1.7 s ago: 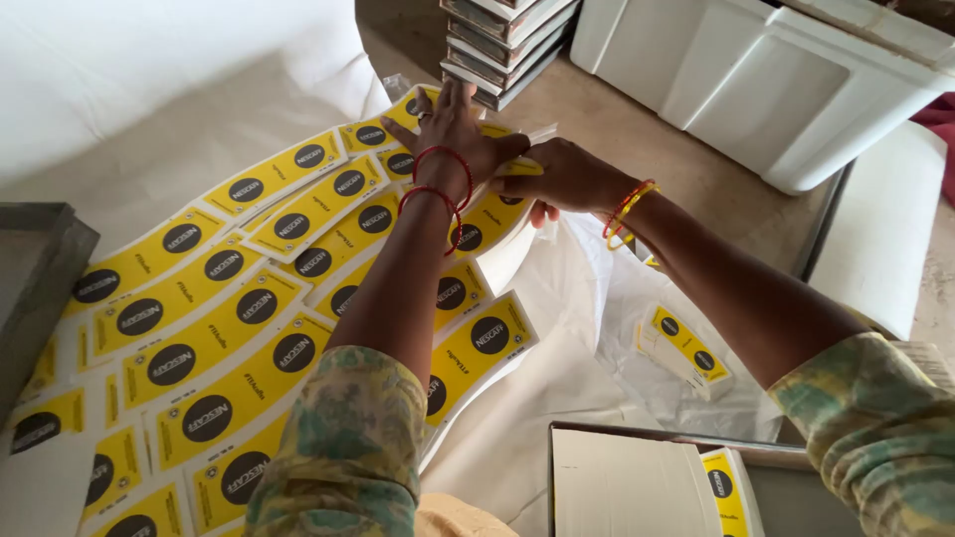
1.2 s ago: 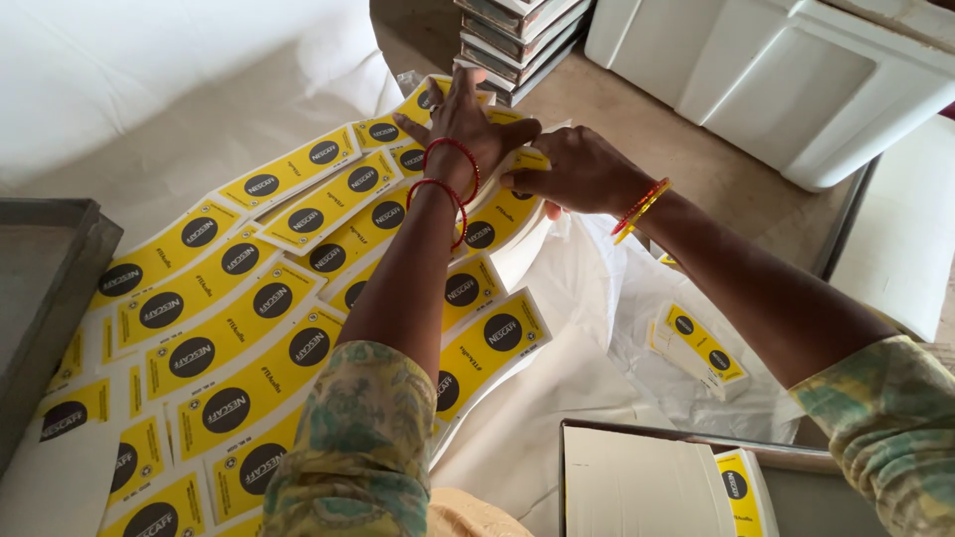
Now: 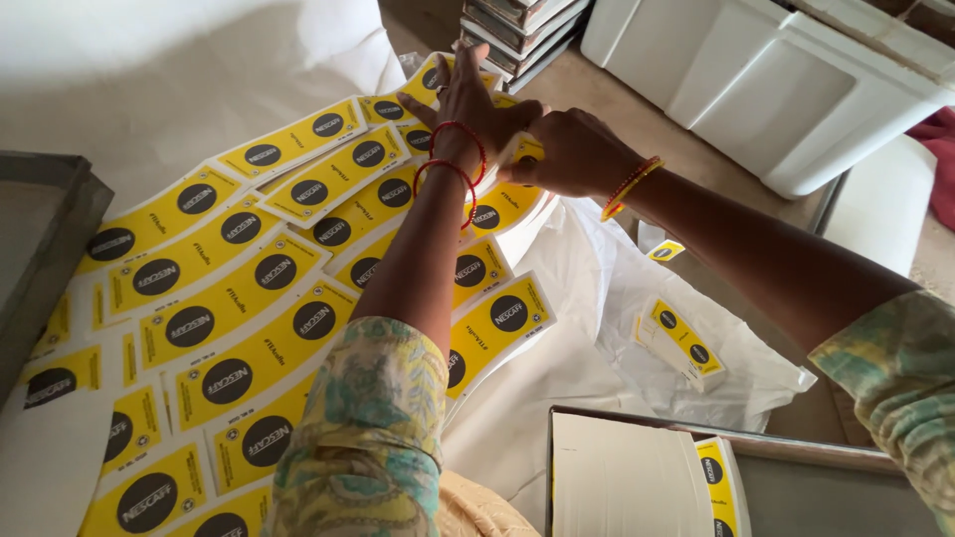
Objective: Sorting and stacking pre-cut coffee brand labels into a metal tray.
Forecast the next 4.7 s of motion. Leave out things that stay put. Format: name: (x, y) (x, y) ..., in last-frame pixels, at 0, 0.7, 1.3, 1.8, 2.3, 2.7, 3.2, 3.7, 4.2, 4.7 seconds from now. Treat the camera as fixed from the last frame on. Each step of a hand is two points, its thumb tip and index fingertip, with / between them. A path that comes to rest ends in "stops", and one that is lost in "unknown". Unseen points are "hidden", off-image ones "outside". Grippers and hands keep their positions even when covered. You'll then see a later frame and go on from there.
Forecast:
yellow Nescafe label bunch: (500, 194) (507, 189) (538, 193) (743, 308) (713, 348) (694, 327) stops
left hand: (543, 113)/(476, 41) (542, 93)/(469, 40) (514, 74)/(465, 41) (524, 70)/(495, 53) (520, 68)/(498, 66) (544, 76)/(506, 40) (562, 111)/(508, 49) (551, 110)/(510, 41) (554, 122)/(513, 45) (550, 98)/(498, 24)
right hand: (504, 180)/(520, 140) (510, 173)/(510, 159) (547, 179)/(570, 163) (770, 300)/(760, 309) (706, 315)/(692, 312) (589, 180)/(594, 166) (527, 169)/(550, 180) (520, 175)/(541, 161) (518, 172)/(523, 166) (522, 175)/(531, 162)

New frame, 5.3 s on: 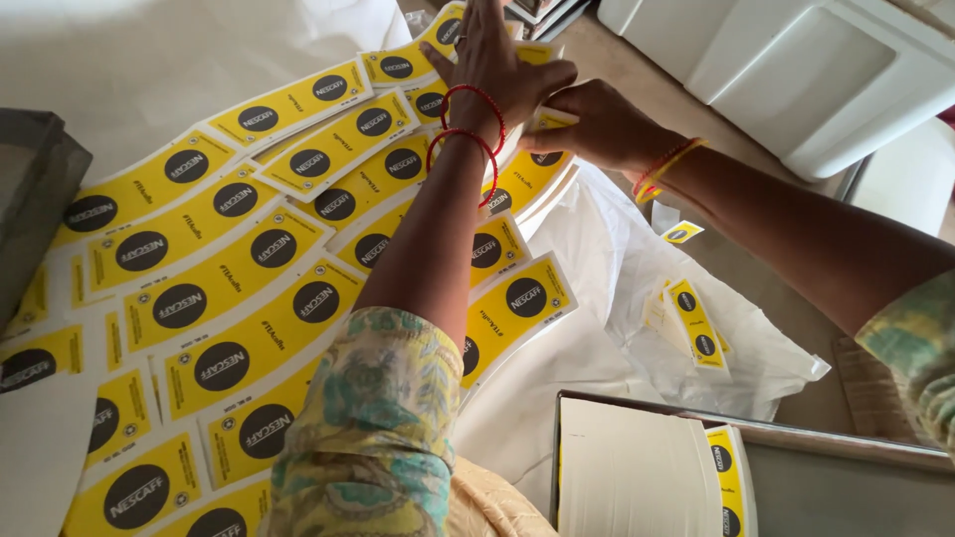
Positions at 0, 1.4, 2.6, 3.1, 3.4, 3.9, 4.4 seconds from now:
yellow Nescafe label bunch: (525, 176) (695, 314) (700, 305) stops
left hand: (567, 74)/outside (547, 70)/(512, 60) (567, 93)/(530, 16) (555, 87)/(522, 5) (555, 88)/(520, 5) (558, 78)/(522, 20) (558, 75)/(519, 17)
right hand: (529, 148)/(525, 132) (681, 291)/(667, 279) (522, 156)/(546, 173) (520, 159)/(545, 157) (522, 158)/(544, 160) (519, 161)/(538, 150) (521, 159)/(547, 151)

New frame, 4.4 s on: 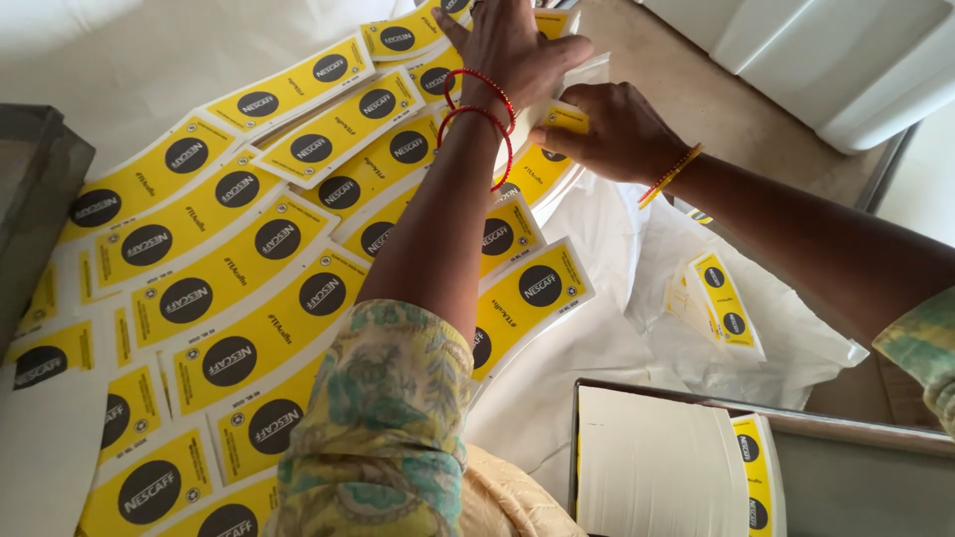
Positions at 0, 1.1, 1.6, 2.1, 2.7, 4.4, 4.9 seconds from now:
yellow Nescafe label bunch: (537, 167) (546, 164) (553, 146) stops
long metal tray holding labels: (779, 474) (779, 474) (779, 474) (779, 474) (853, 450) (821, 421) (821, 421)
right hand: (540, 142)/(567, 132) (552, 131)/(576, 128) (594, 132)/(617, 119) outside/(793, 530) (923, 497)/(950, 515) unknown

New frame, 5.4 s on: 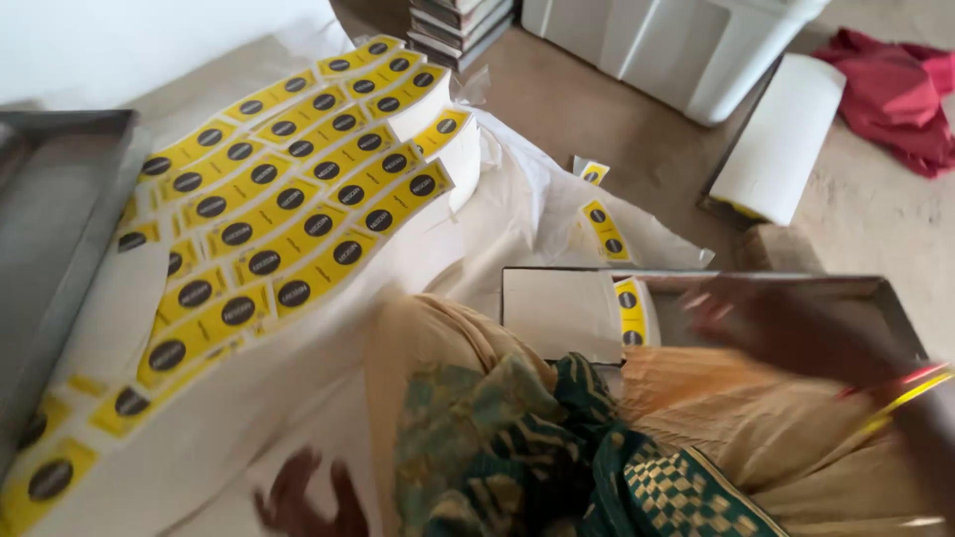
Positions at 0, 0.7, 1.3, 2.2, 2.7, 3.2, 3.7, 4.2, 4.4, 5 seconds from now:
yellow Nescafe label bunch: (437, 134) (437, 134) (437, 134) (437, 134) (437, 134) (445, 152) (444, 155) (443, 152) (440, 146) (439, 138)
long metal tray holding labels: (694, 321) (739, 336) (722, 333) (651, 290) stops
left hand: (359, 503)/(342, 493) (540, 332)/(537, 313) (558, 294)/(508, 276) (449, 69)/(437, 55) (461, 74)/(436, 55) (468, 91)/(434, 52) (463, 89)/(434, 44) (463, 92)/(432, 46) (461, 96)/(427, 43) (456, 89)/(423, 37)
right hand: (700, 332)/(696, 306) (647, 396)/(653, 391) (641, 376)/(646, 372) (485, 125)/(489, 107) (462, 128)/(478, 107) (455, 122)/(463, 121) (450, 137)/(467, 140) (453, 131)/(467, 128) (444, 135)/(451, 136) (442, 128)/(457, 127)

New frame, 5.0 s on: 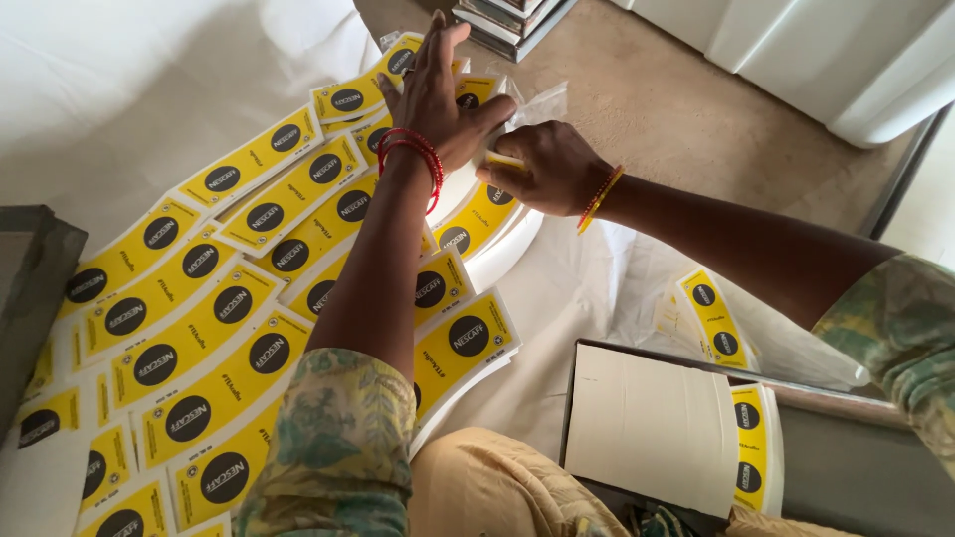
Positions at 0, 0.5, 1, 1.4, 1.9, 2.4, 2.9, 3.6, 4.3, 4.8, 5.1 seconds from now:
yellow Nescafe label bunch: (480, 212) (662, 181) (752, 270) (730, 285) (689, 328) stops
yellow Nescafe label bunch: hidden hidden hidden hidden hidden hidden hidden hidden (350, 98) (386, 40) (363, 87)
left hand: (507, 109)/(458, 20) (504, 102)/(446, 34) (507, 109)/(453, 49) (499, 91)/(449, 53) (358, 38)/(346, 22) (360, 103)/(344, 77) (340, 86)/(320, 74) (324, 66)/(303, 69) (277, 49)/(301, 95) (257, 48)/(302, 117) (256, 45)/(299, 114)
right hand: (484, 176)/(505, 169) (712, 134)/(709, 156) (800, 283)/(795, 285) (728, 236)/(712, 239) (555, 153)/(550, 119) (423, 68)/(413, 25) (378, 68)/(391, 62) (382, 95)/(387, 84) (331, 71)/(311, 56) (311, 72)/(358, 90) (302, 60)/(370, 82)

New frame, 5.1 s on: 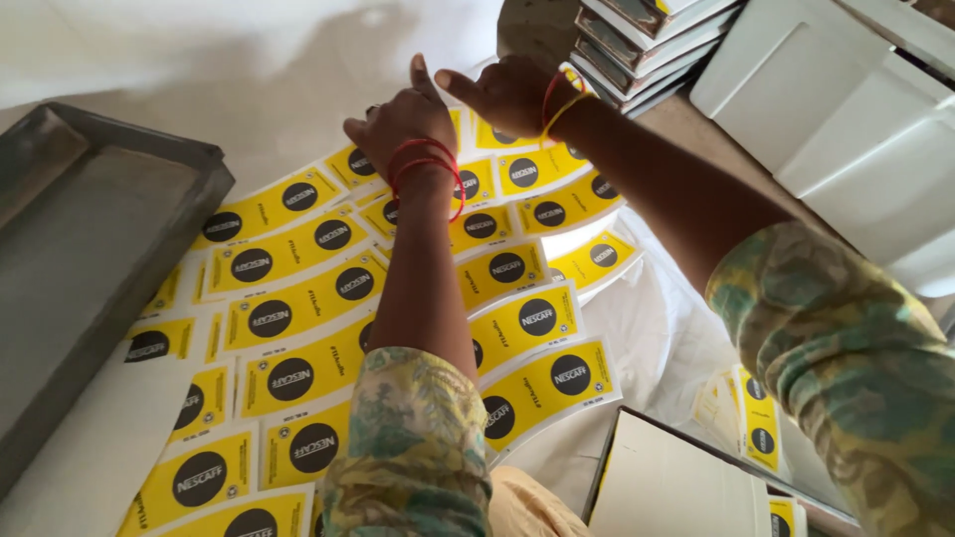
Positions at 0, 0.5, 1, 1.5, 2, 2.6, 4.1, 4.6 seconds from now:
yellow Nescafe label bunch: (515, 127) (549, 96) (802, 100) (662, 350) stops
yellow Nescafe label bunch: hidden hidden (510, 139) (510, 139) (510, 139) (504, 134) (580, 139) (722, 203)
left hand: (420, 64)/(425, 129) (416, 67)/(429, 126) (415, 73)/(408, 109) (409, 92)/(397, 110) (404, 64)/(405, 118) (413, 66)/(420, 128) (409, 55)/(405, 94) (416, 48)/(403, 84)
right hand: (453, 87)/(496, 121) (460, 99)/(507, 103) (765, 141)/(766, 118) (656, 329)/(648, 301) (614, 148)/(619, 131) (490, 129)/(510, 142) (557, 208)/(545, 184) (688, 213)/(725, 176)

